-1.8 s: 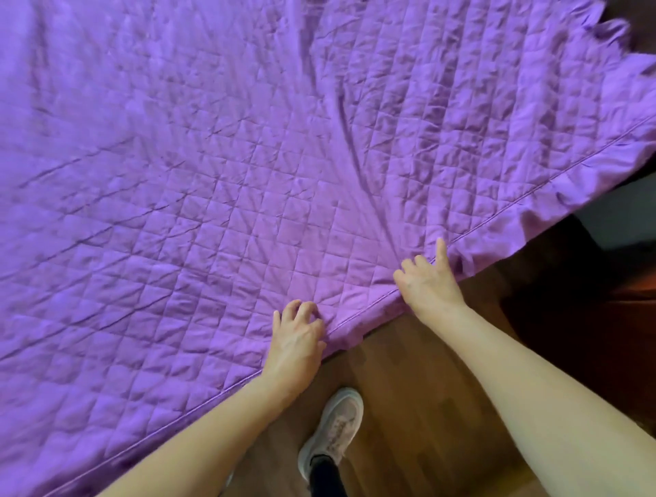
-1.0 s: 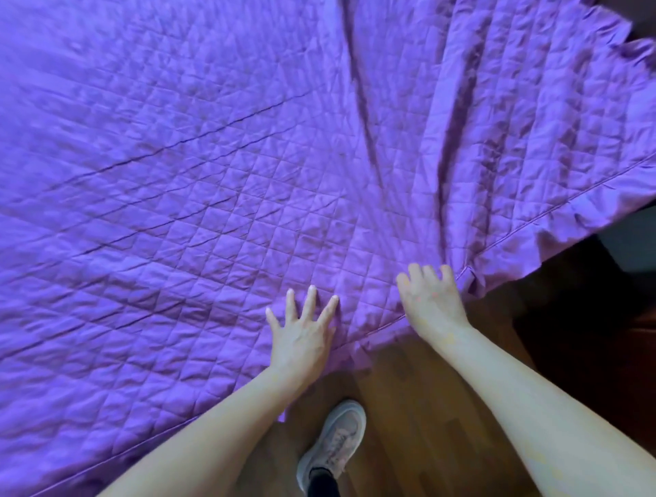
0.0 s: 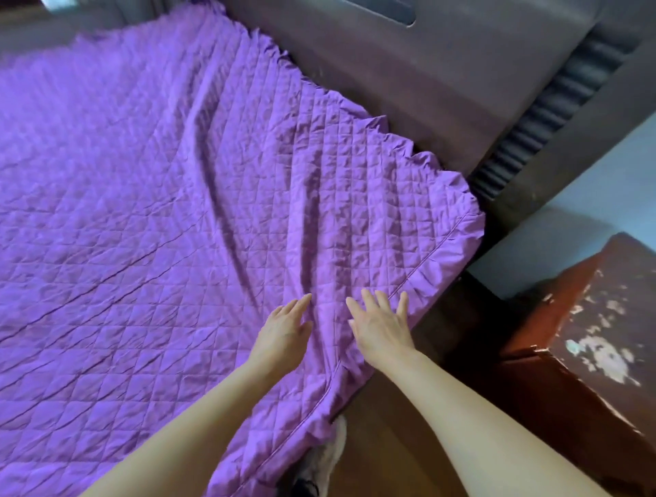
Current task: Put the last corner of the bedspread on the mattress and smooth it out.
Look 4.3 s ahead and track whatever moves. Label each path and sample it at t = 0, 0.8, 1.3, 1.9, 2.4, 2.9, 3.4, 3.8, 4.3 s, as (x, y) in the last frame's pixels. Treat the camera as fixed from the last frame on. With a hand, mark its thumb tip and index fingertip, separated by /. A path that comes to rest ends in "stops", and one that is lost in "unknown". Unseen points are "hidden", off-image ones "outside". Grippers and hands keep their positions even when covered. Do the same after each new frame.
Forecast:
purple quilted bedspread: (179, 241) (179, 241) (317, 205) (342, 192) (346, 190) (337, 198) (298, 220) (283, 206) (273, 217)
left hand: (308, 316)/(308, 286) (393, 291)/(391, 279) (401, 275)/(398, 278) (434, 281)/(433, 292) (436, 274)/(441, 253) (421, 264)/(425, 245) (387, 346)/(371, 331) (397, 333)/(389, 335) (396, 274)/(394, 251)
right hand: (354, 315)/(349, 290) (441, 252)/(438, 238) (452, 226)/(446, 225) (491, 235)/(482, 231) (479, 229)/(473, 207) (482, 230)/(477, 218) (442, 286)/(433, 274) (451, 280)/(440, 275) (433, 246)/(431, 220)

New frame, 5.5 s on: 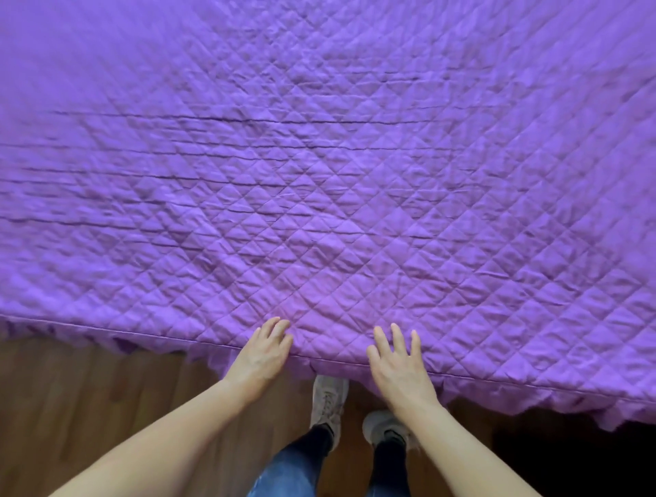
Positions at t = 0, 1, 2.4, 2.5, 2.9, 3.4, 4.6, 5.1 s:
purple quilted bedspread: (328, 184) outside outside outside outside outside (646, 230) (642, 223)
left hand: (277, 351)/(278, 343) (408, 289)/(417, 255) outside outside outside outside outside outside
right hand: (390, 367)/(385, 366) (443, 384)/(470, 332) outside outside outside outside (649, 423)/(649, 417) (638, 411)/(634, 406)

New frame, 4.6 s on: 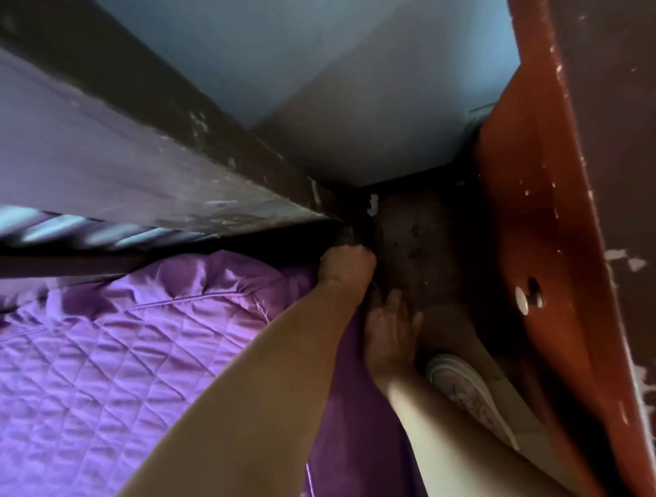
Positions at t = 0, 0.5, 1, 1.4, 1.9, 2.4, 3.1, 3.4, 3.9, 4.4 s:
purple quilted bedspread: (154, 364) (147, 371) (111, 419) (93, 420) (96, 449) (73, 465) (208, 376) stops
left hand: (355, 253)/(359, 251) (355, 283)/(363, 267) (229, 294)/(270, 267) (248, 297)/(267, 300) (214, 331)/(185, 288) (155, 316)/(140, 282) outside/(202, 475) outside unknown
right hand: (381, 308)/(376, 288) (371, 320)/(371, 304) (268, 348)/(300, 330) (306, 325)/(304, 330) (285, 341)/(265, 307) (217, 343)/(202, 291) (262, 458)/(237, 388) outside unknown

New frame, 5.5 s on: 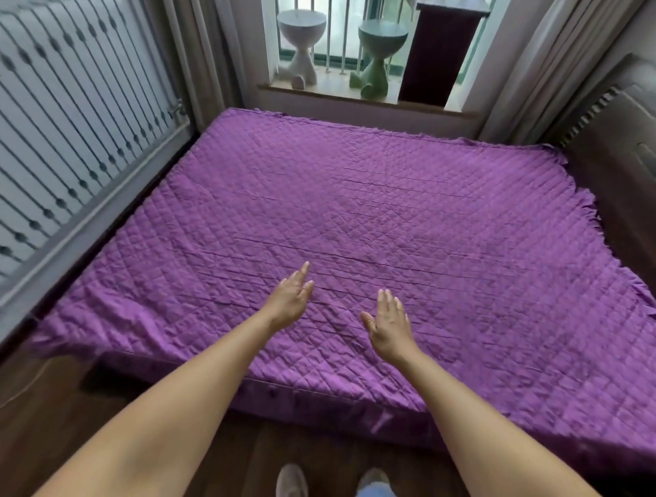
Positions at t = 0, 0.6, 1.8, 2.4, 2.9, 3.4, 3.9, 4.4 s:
purple quilted bedspread: (354, 256) (354, 256) (354, 256) (354, 256) (354, 256) (192, 271) (175, 271) (182, 275)
left hand: (311, 283)/(306, 263) (275, 312)/(273, 294) (324, 398)/(330, 392) (284, 367)/(295, 361) (181, 349)/(189, 352) (53, 370)/(67, 346) (50, 352)/(54, 355) (95, 329)/(107, 313)
right hand: (363, 311)/(382, 288) (313, 340)/(331, 319) (350, 394)/(373, 388) (311, 389)/(321, 373) (216, 373)/(231, 368) (118, 372)/(128, 351) (113, 363)/(112, 362) (126, 336)/(140, 316)

